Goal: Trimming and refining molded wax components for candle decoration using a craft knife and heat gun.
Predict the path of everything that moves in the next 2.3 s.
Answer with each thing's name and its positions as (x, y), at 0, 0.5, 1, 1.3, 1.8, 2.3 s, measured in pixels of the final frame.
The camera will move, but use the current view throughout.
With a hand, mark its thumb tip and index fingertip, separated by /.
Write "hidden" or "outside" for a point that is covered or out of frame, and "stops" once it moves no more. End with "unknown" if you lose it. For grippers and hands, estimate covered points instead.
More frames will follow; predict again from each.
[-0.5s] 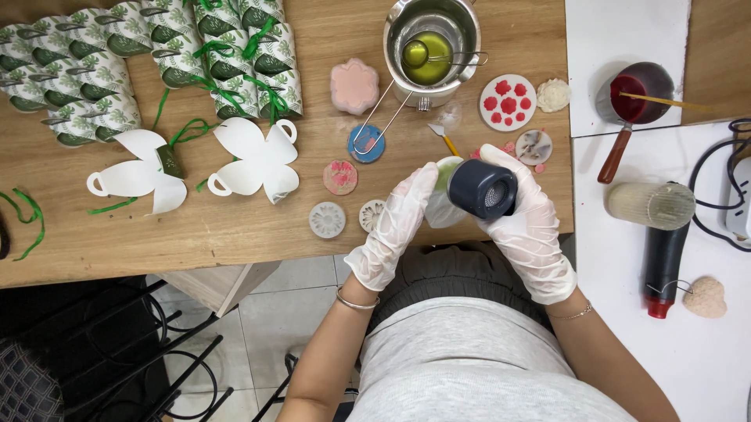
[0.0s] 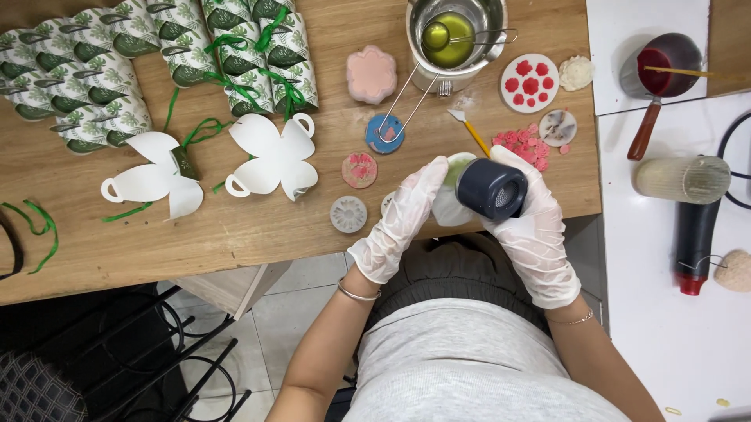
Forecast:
dark blue handheld blower: (492, 190) (497, 185) (492, 165) (502, 154) (519, 156) (535, 145)
white leaf mold with green wax: (454, 190) (456, 193) (455, 180) (454, 171) (467, 163) (474, 160)
left hand: (441, 171)/(451, 164) (434, 168)/(448, 168) (431, 158)/(444, 157) (426, 159)/(432, 149) (441, 143)/(454, 143) (443, 140)/(460, 148)
right hand: (475, 212)/(498, 152) (474, 206)/(498, 149) (480, 190)/(489, 131) (484, 182)/(497, 121) (496, 183)/(524, 122) (506, 174)/(532, 117)

